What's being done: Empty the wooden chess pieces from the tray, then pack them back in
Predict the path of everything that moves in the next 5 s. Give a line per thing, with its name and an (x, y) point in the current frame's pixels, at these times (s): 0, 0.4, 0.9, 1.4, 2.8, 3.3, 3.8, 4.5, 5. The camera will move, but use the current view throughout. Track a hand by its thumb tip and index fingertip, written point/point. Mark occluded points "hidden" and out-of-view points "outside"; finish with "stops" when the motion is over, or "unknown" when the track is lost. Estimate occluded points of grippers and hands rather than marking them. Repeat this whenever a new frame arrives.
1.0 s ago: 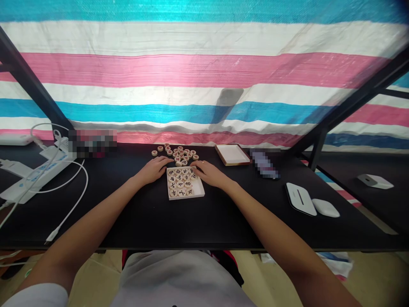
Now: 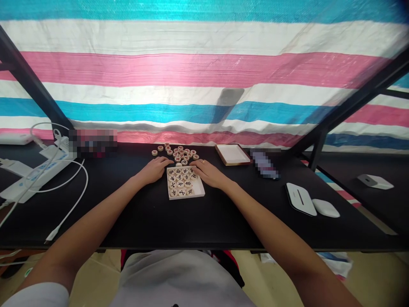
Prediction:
round wooden chess piece: (179, 165) (178, 165) (168, 164) (187, 180) (192, 184) hidden hidden hidden hidden
left hand: (164, 166)/(174, 162) (164, 167)/(177, 164) (168, 164)/(171, 160) (183, 184)/(188, 184) (192, 196)/(195, 191) (192, 203)/(197, 194) (191, 201)/(195, 188) (192, 200)/(195, 192) (192, 200)/(195, 192)

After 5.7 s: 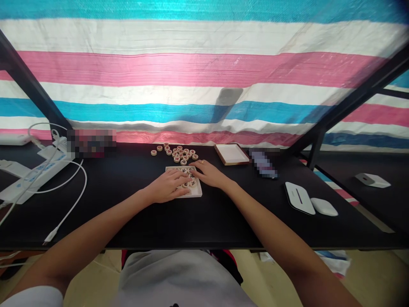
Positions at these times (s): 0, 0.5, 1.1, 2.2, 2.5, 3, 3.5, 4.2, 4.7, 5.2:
round wooden chess piece: (183, 161) (183, 161) (183, 161) hidden hidden (162, 164) (165, 161) (194, 191) stops
left hand: (188, 189)/(192, 180) (173, 169)/(174, 165) (174, 169)/(175, 168) (174, 168)/(176, 165) (167, 165)/(169, 166) (165, 166)/(165, 163) (164, 162)/(168, 162) (194, 195)/(196, 191) (194, 192)/(197, 190) (186, 179)/(189, 180)

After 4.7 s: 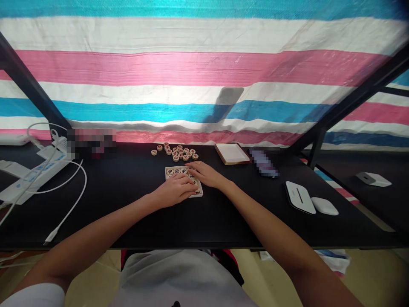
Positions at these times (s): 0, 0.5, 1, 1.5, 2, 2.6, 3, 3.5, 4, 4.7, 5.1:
round wooden chess piece: (153, 152) (153, 152) (154, 152) hidden hidden hidden (161, 163) (161, 160) (167, 170) (172, 172) (170, 167)
left hand: (194, 192)/(197, 190) (186, 179)/(189, 180) (161, 162)/(159, 152) (164, 165)/(167, 162) (164, 165)/(167, 162) (162, 164)/(167, 163) (163, 165)/(166, 159) (164, 163)/(165, 157) (169, 174)/(171, 168) (171, 177)/(175, 176) (173, 169)/(172, 165)
right hand: (189, 170)/(183, 166) (189, 170)/(184, 166) (189, 170)/(184, 166) (191, 167)/(187, 166) (194, 164)/(191, 165) stops

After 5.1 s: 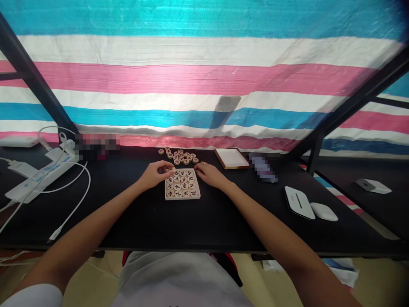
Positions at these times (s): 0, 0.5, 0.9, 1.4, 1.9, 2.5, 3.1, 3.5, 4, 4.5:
round wooden chess piece: (176, 161) (176, 161) (176, 161) (176, 161) (176, 161) (176, 161) (176, 161) (169, 162) (162, 169) (162, 168)
left hand: (174, 172)/(173, 168) (171, 164)/(171, 172) (172, 176)/(170, 173) (171, 174)/(169, 174) (171, 175)/(172, 171) (162, 164)/(167, 162) (163, 166)/(173, 160) (160, 166)/(169, 162) (163, 171)/(162, 171) (163, 170)/(168, 164)

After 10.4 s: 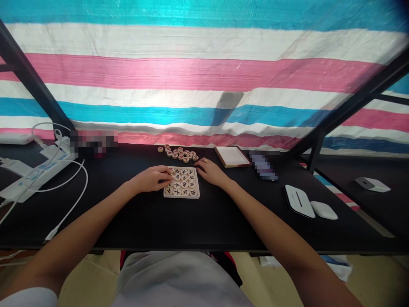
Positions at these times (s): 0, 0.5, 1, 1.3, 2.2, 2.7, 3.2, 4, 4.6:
round wooden chess piece: (195, 158) (195, 158) (195, 158) (195, 158) (195, 157) (193, 158) (195, 160) (194, 160) (185, 165)
left hand: (171, 182)/(175, 181) (172, 180)/(171, 180) (171, 176)/(174, 166) stops
right hand: (197, 168)/(193, 166) (197, 168)/(193, 166) (197, 168)/(193, 166) (197, 168)/(193, 165) (197, 167)/(194, 160) (196, 167)/(193, 158) (197, 167)/(195, 157) (197, 167)/(194, 159) (199, 168)/(193, 154)

